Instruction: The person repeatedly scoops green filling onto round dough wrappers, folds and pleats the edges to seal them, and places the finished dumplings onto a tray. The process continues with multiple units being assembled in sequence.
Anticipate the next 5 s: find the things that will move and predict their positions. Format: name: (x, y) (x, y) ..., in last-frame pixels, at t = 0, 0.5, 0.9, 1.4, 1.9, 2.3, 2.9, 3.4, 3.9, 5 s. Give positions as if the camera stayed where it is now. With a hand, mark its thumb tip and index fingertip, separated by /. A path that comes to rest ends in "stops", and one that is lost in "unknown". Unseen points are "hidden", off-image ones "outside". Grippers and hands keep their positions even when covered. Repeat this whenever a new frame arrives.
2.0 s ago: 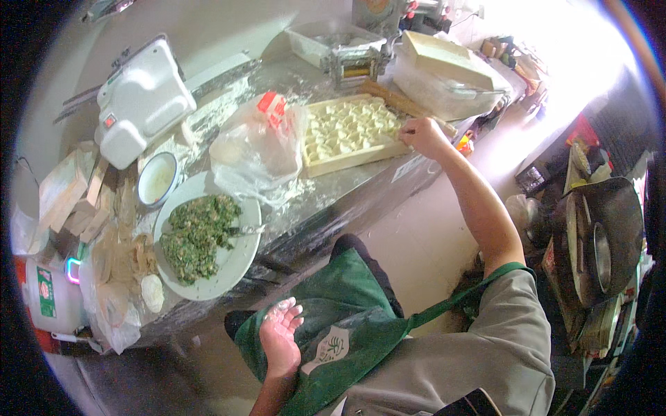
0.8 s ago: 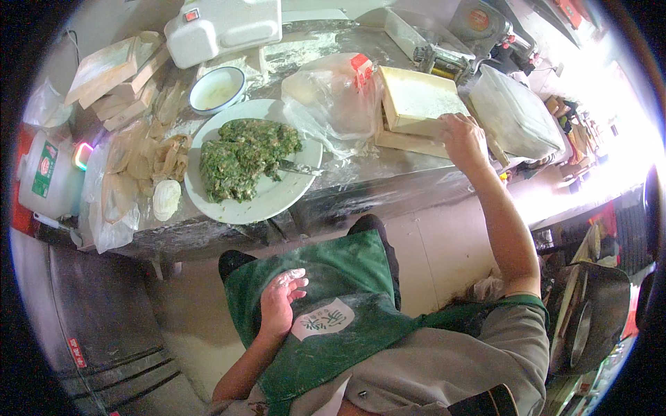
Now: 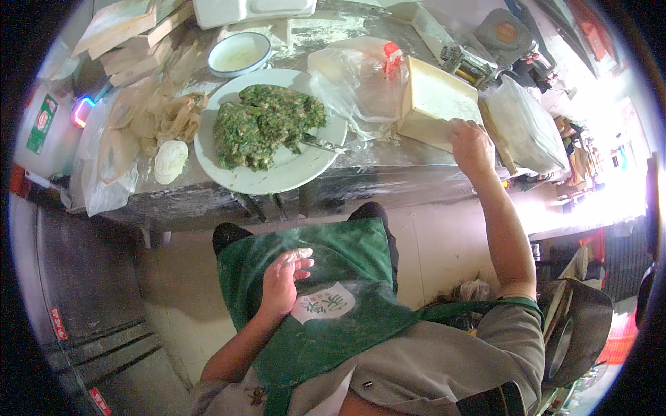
metal filling knife: (324, 144) (324, 144) (324, 144) (332, 156) (319, 165) (287, 184) (285, 150) (290, 163) (275, 192) (264, 188)
round dough wrapper: hidden hidden hidden (175, 158) (289, 200) (273, 223) (270, 200) (274, 202) (267, 198) (253, 196)
left hand: (293, 258)/(306, 254) (289, 259)/(302, 253) (174, 178)/(165, 166) (167, 153)/(167, 149) (248, 210)/(265, 195) (268, 218)/(277, 202) (257, 192)/(265, 173) (256, 191)/(265, 172) (243, 193)/(256, 172) (229, 192)/(245, 170)
right hand: (453, 133)/(454, 127) (462, 129)/(461, 124) (360, 148)/(360, 133) (360, 174)/(355, 170) (296, 197)/(287, 191) (302, 205)/(295, 194) (305, 151)/(296, 145) (321, 171)/(314, 165) (305, 197)/(295, 187) (297, 192)/(283, 182)

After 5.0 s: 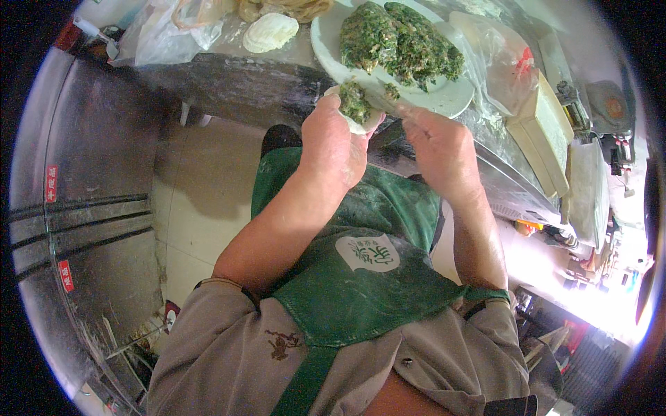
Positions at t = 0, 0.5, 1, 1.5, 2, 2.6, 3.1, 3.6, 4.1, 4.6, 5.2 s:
metal filling knife: (389, 105) (373, 152) (389, 178) (404, 182) (392, 180) (393, 160) (407, 154) (445, 80) (399, 138) outside (448, 120)
round dough wrapper: (356, 108) (353, 152) (358, 172) (360, 171) (367, 175) (359, 159) (369, 146) (365, 98) (365, 126) (339, 166) (371, 163)
left hand: (332, 92)/(359, 78) (337, 134)/(364, 128) (350, 153)/(368, 148) (350, 151)/(372, 148) (355, 154)/(377, 151) (341, 143)/(366, 135) (357, 132)/(376, 119) (344, 81)/(371, 68) (339, 110)/(372, 99) (314, 147)/(345, 140) (331, 130)/(386, 139)
right hand: (412, 127)/(402, 111) (408, 171)/(391, 153) (416, 180)/(407, 176) (438, 192)/(421, 179) (414, 180)/(409, 182) (420, 180)/(414, 170) (426, 170)/(419, 157) (464, 90)/(459, 86) (435, 162)/(428, 144) outside (472, 119)/(463, 126)

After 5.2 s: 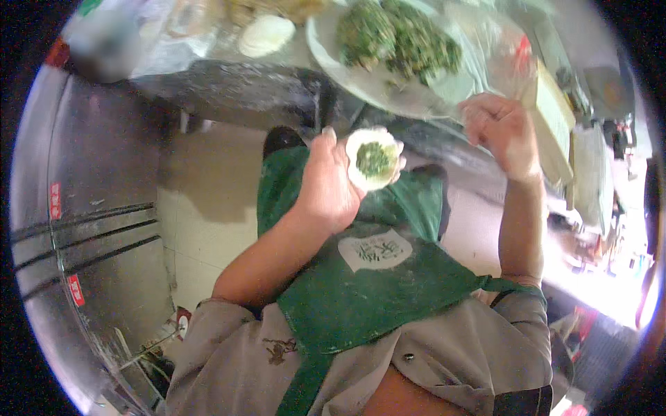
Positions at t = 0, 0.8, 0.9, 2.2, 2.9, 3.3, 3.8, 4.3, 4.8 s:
metal filling knife: (445, 110) (451, 95) (450, 93) (438, 92) stops
round dough wrapper: (373, 159) (375, 148) (374, 148) (388, 185) (383, 201) (388, 198) (407, 188) (400, 192) (406, 197)
left hand: (329, 129)/(385, 134) (350, 123)/(389, 123) (351, 125)/(387, 122) (385, 170)/(403, 173) (364, 152)/(391, 159) (380, 164)/(400, 164) (395, 191)/(398, 175) (398, 200)/(404, 176) (396, 194)/(400, 182)
right hand: (469, 107)/(461, 115) (467, 122)/(465, 109) (466, 118)/(463, 105) (396, 190)/(399, 177) (396, 195)/(397, 188) (405, 191)/(406, 186) (414, 189)/(423, 182) (415, 191)/(423, 186) (416, 202)/(423, 191)

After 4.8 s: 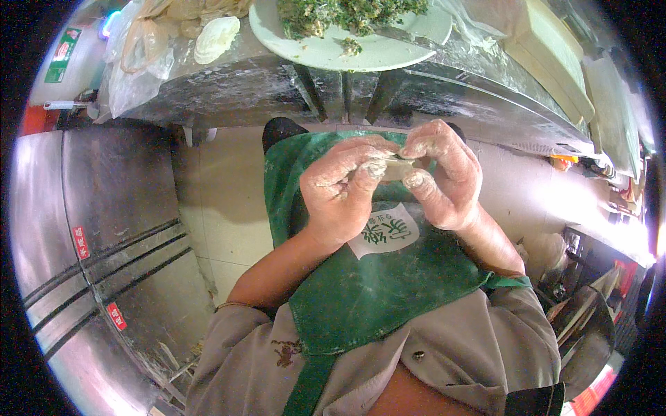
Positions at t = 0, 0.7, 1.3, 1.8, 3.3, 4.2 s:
round dough wrapper: (393, 167) (393, 167) (398, 169) (390, 170) (476, 74) (527, 4)
left hand: (382, 167)/(386, 152) (376, 148)/(379, 127) (389, 163)/(415, 139) (379, 145)/(404, 135) (304, 136)/(357, 106) (292, 161)/(310, 157)
right hand: (405, 172)/(412, 158) (407, 182)/(373, 150) (422, 156)/(380, 162) (400, 142)/(373, 160) (503, 79)/(503, 70) (537, 1)/outside

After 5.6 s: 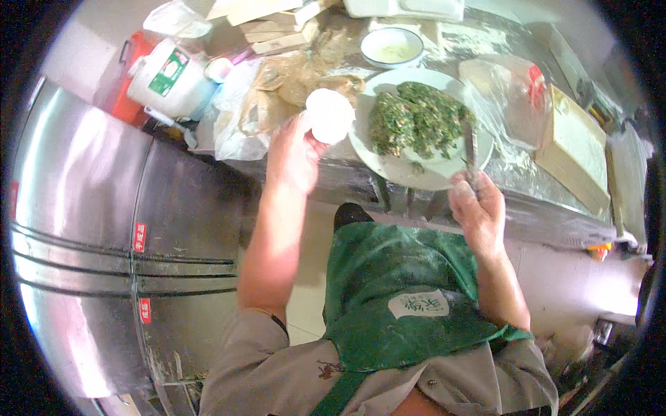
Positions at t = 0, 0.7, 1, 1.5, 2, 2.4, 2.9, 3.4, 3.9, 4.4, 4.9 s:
metal filling knife: (470, 156) (425, 191) (451, 141) (445, 171) (473, 151) (447, 165) (429, 189) (415, 186) (419, 225) (434, 249) (440, 249)
round dough wrapper: (329, 115) (417, 223) (408, 221) (411, 200) (410, 199) (407, 196) (405, 191) (393, 191) (399, 230) (418, 249) (419, 253)
left hand: (309, 117)/(324, 109) (409, 219)/(424, 207) (403, 210)/(419, 203) (394, 185)/(410, 171) (393, 183)/(409, 166) (394, 181)/(405, 165) (387, 177)/(400, 161) (377, 177)/(395, 160) (384, 214)/(405, 207) (408, 234)/(426, 230) (408, 236)/(430, 234)
right hand: (459, 184)/(452, 179) (439, 214)/(432, 205) (466, 155)/(459, 143) (460, 179)/(453, 172) (487, 159)/(482, 151) (464, 184)/(459, 176) (446, 208)/(438, 194) (434, 201)/(426, 190) (450, 234)/(434, 222) (458, 243)/(453, 243) (470, 257)/(457, 246)

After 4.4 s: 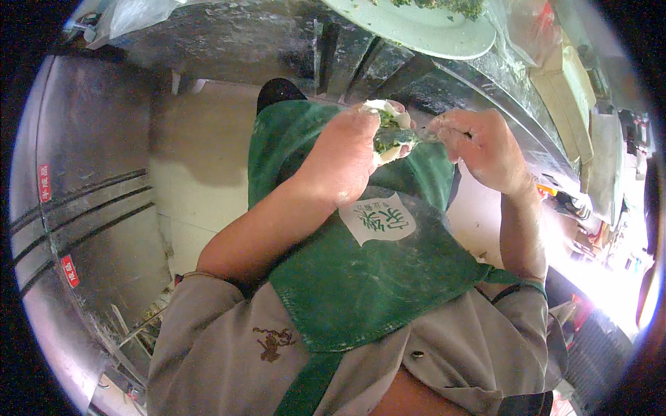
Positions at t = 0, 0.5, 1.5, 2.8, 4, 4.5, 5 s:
metal filling knife: (411, 135) (418, 136) (417, 163) (396, 139) (388, 129) (399, 63) outside
round dough wrapper: (386, 132) (386, 137) (391, 149) (363, 100) (351, 80) (349, 29) (341, 3)
left hand: (375, 109)/(399, 109) (374, 112)/(404, 115) (381, 121)/(410, 132) (345, 85)/(367, 75) (326, 65)/(354, 50) (316, 14)/outside outside
right hand: (446, 133)/(435, 133) (455, 156)/(442, 137) (465, 172)/(447, 159) (414, 173)/(401, 153) (421, 158)/(410, 143) (427, 100)/(414, 80) (446, 13)/(430, 12)

